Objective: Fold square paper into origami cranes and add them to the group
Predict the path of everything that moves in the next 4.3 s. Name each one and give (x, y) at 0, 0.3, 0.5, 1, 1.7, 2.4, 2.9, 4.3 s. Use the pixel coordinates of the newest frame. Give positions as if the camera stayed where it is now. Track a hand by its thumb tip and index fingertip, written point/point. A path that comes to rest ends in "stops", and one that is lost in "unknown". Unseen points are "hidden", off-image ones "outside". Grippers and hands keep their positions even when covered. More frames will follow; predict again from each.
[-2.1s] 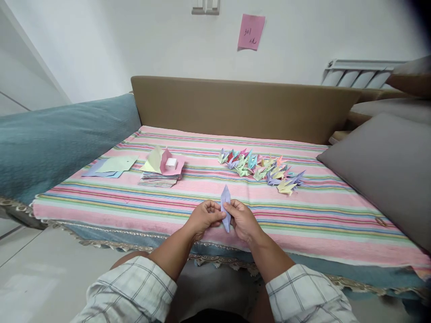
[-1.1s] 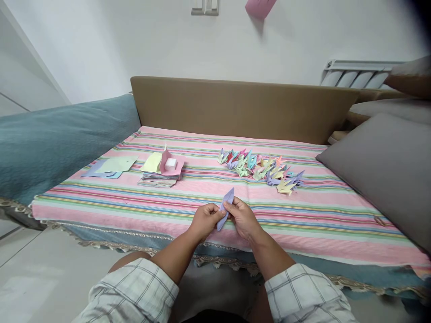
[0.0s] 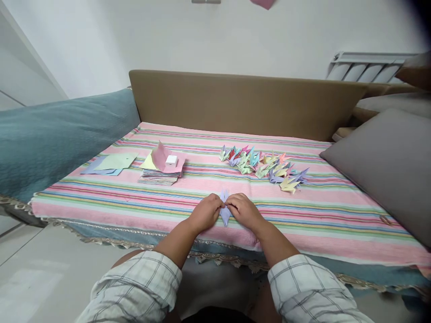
left hand: (219, 210)/(225, 209) (219, 215)/(227, 208) (218, 216)/(227, 207) (221, 216)/(227, 208) (224, 205)/(223, 207) (223, 205)/(224, 203) (222, 203)/(221, 205) (221, 203)/(221, 197)
right hand: (230, 206)/(224, 206) (233, 212)/(225, 207) (231, 210)/(225, 208) (229, 204)/(227, 208) (227, 206)/(230, 210) (227, 204)/(229, 207) (227, 203)/(228, 208) (226, 202)/(227, 197)

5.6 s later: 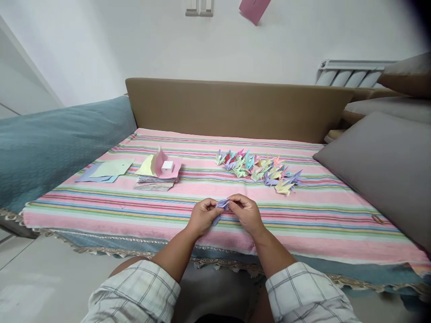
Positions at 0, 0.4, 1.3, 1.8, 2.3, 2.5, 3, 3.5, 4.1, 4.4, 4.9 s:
lavender origami paper crane: (223, 206) (223, 214) (222, 215) (222, 216) (222, 218) (222, 219) (224, 213) (224, 210) (219, 210) (221, 213) (222, 204)
left hand: (226, 209)/(220, 208) (227, 210)/(222, 211) (223, 204)/(218, 209) (223, 203)/(218, 209) (223, 204)/(220, 210) (222, 203)/(218, 210) (225, 210)/(220, 203) (224, 207)/(218, 205) (219, 203)/(217, 203) (220, 204)/(214, 196) (221, 211)/(219, 210)
right hand: (228, 203)/(228, 200) (230, 198)/(228, 200) (223, 207)/(224, 208) (222, 208)/(223, 207) (219, 214)/(223, 208) (219, 215)/(224, 206) (225, 208)/(229, 202) (226, 201)/(227, 204) (226, 209)/(215, 203) (224, 214)/(217, 207) (224, 210)/(220, 207)

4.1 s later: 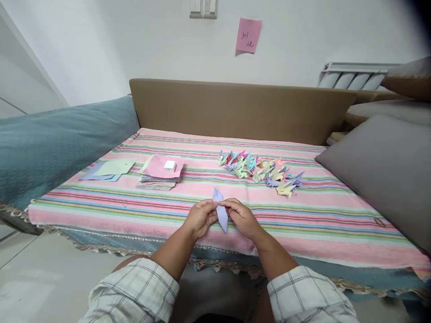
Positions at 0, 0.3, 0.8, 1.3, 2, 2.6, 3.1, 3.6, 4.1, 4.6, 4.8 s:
lavender origami paper crane: (221, 210) (222, 213) (223, 204) (221, 200) (221, 200) (219, 202) (218, 204) (217, 211) (222, 203) stops
right hand: (228, 210)/(217, 203) (225, 214)/(219, 207) (225, 210)/(222, 207) (225, 206)/(223, 206) (225, 205)/(227, 210) (220, 209)/(225, 213) (221, 209)/(225, 204) (218, 214)/(221, 216) (225, 207)/(227, 210) (228, 207)/(227, 207) (225, 209)/(224, 209)

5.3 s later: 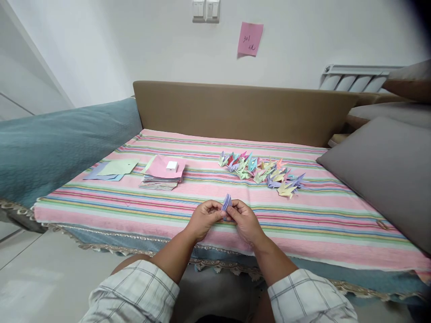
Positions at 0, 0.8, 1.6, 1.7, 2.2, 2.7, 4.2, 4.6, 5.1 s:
left hand: (227, 214)/(223, 210) (228, 213)/(223, 212) (227, 210)/(220, 210) (227, 210)/(221, 211) (224, 207)/(222, 202) (226, 210)/(220, 203) (222, 206)/(219, 210) stops

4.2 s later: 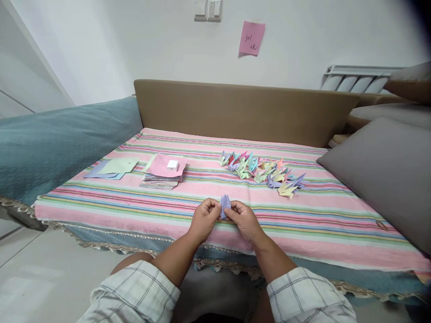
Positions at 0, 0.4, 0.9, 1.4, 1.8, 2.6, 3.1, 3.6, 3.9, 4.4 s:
lavender origami paper crane: (225, 206) (225, 207) (222, 205) (221, 209) (222, 213) (222, 218) (223, 215) (224, 214) (221, 210) (221, 211)
left hand: (223, 205)/(219, 209) (223, 205)/(219, 210) (225, 206)/(220, 205) (224, 209)/(223, 210) (225, 215)/(226, 215) (230, 224)/(223, 224) (231, 222)/(224, 221) (230, 214)/(224, 217) (227, 209)/(224, 211) (226, 209)/(227, 212)

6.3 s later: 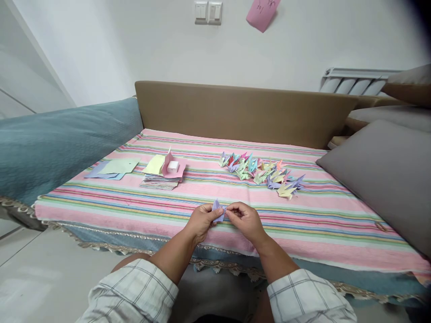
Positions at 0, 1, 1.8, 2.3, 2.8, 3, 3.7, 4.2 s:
right hand: (227, 212)/(227, 211) (225, 210)/(227, 217) (215, 220)/(218, 221) (213, 224)/(218, 229) (213, 226)/(215, 233) (212, 228)/(215, 236) (213, 227)/(215, 236) (216, 218)/(218, 229)

